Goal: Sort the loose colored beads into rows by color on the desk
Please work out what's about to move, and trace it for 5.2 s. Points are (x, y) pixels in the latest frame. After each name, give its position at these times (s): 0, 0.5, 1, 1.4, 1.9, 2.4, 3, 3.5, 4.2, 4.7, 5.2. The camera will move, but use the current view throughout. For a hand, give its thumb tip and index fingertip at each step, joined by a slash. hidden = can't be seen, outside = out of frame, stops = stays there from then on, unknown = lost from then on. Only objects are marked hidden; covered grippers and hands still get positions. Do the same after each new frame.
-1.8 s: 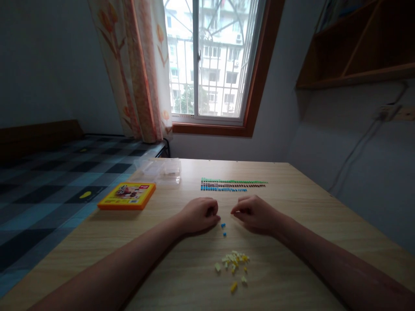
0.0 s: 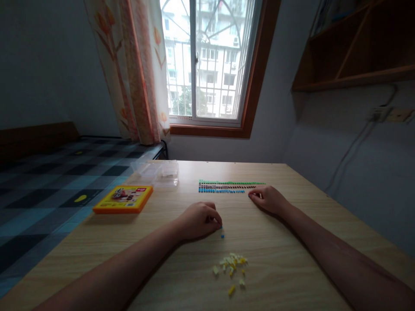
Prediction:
small blue bead: hidden hidden hidden hidden hidden hidden (221, 225) (222, 226) (250, 192) stops
left hand: (216, 226)/(222, 228) (216, 225)/(221, 227) (215, 225)/(221, 227) (215, 225)/(221, 227) (216, 225)/(221, 227) (215, 225)/(220, 227) (216, 219)/(220, 221) (213, 211)/(215, 215) stops
right hand: (251, 196)/(249, 197) (250, 193)/(246, 192) (249, 193)/(245, 192) (250, 193)/(245, 192) (249, 193)/(245, 192) (249, 193)/(245, 192) (232, 218)/(227, 222) (230, 227)/(220, 229) (252, 193)/(249, 193) (250, 191)/(246, 192) (250, 191)/(246, 191)

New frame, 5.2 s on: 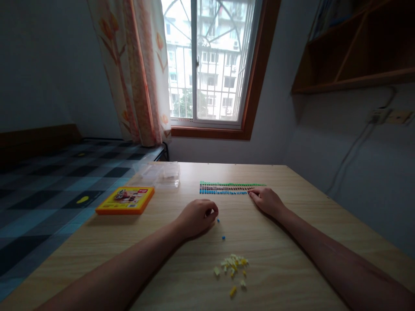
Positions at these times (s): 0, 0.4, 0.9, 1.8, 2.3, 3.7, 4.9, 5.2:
right hand: (250, 193)/(247, 193) (238, 212)/(234, 215) (230, 235)/(225, 236) (229, 231)/(225, 233) (229, 228)/(224, 231) stops

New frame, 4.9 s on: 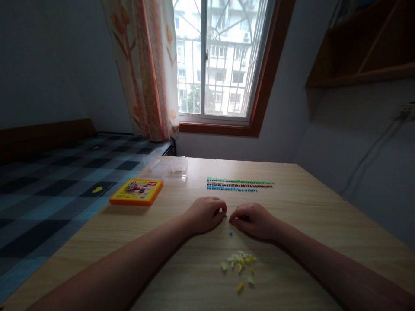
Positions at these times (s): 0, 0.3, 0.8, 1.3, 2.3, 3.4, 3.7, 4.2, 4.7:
small blue bead: (226, 216) (226, 216) (226, 216) (226, 216) (225, 217) (261, 194) (260, 193) (256, 190) (255, 189)
left hand: (222, 214)/(225, 215) (222, 214)/(225, 215) (223, 214)/(225, 215) (222, 214)/(225, 215) (216, 208)/(223, 210) (228, 232)/(230, 228) (226, 232)/(230, 233) (229, 237)/(235, 240) (229, 237)/(235, 239)
right hand: (235, 222)/(231, 225) (235, 222)/(231, 225) (235, 222)/(231, 225) (235, 222)/(231, 225) (234, 222)/(225, 219) (264, 195)/(260, 196) (263, 194)/(260, 194) (260, 191)/(254, 189) (258, 192)/(253, 190)

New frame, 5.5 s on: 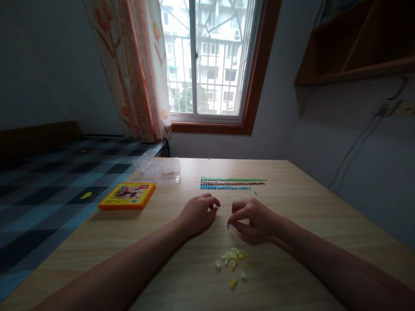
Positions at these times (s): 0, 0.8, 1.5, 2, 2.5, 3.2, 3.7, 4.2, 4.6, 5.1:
small blue bead: (228, 227) (255, 191) (252, 189) (252, 187) (251, 188) (251, 189) (251, 189) (251, 189) hidden hidden
right hand: (235, 225)/(229, 229) (258, 193)/(256, 194) (256, 189)/(251, 188) (254, 188)/(252, 188) (252, 187)/(251, 188) (260, 188)/(258, 188) (256, 188)/(254, 189) stops

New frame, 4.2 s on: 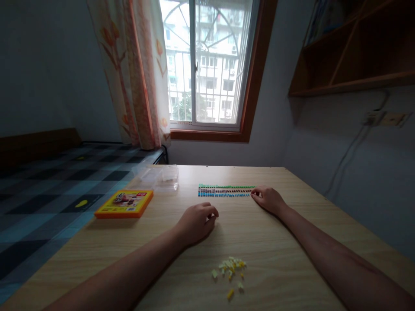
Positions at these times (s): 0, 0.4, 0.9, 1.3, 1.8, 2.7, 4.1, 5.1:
pale yellow bead: (215, 274) (215, 274) (215, 274) (215, 274) (215, 274) (215, 274) (216, 246) (218, 242)
left hand: (212, 219)/(217, 220) (212, 219)/(217, 220) (211, 220)/(217, 220) (211, 219)/(217, 220) (212, 213)/(215, 214) (215, 258)/(206, 249) (209, 224)/(210, 225) (215, 246)/(204, 241)
right hand: (253, 194)/(252, 195) (254, 194)/(251, 196) (253, 194)/(251, 195) (253, 193)/(251, 194) (251, 192)/(255, 200) (230, 238)/(234, 242) (226, 252)/(215, 250) (231, 244)/(232, 251)

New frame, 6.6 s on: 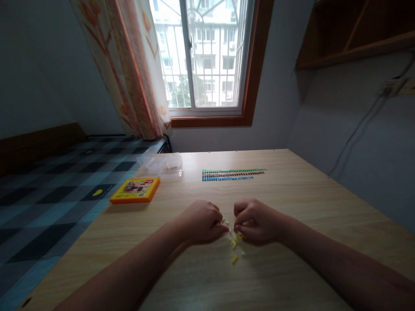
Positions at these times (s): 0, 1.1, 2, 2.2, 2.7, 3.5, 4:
pale yellow bead: hidden hidden hidden hidden (237, 223) (237, 216) (231, 217)
left hand: (225, 230)/(212, 231) (230, 239)/(215, 234) (227, 229)/(215, 231) (226, 230)/(214, 232) (226, 226)/(214, 229) (220, 215)/(211, 222) (226, 226)/(215, 231)
right hand: (239, 229)/(239, 235) (241, 230)/(239, 235) (241, 227)/(252, 230) (242, 232)/(254, 228) (243, 235)/(254, 229) (238, 209)/(243, 212) (234, 216)/(232, 216)

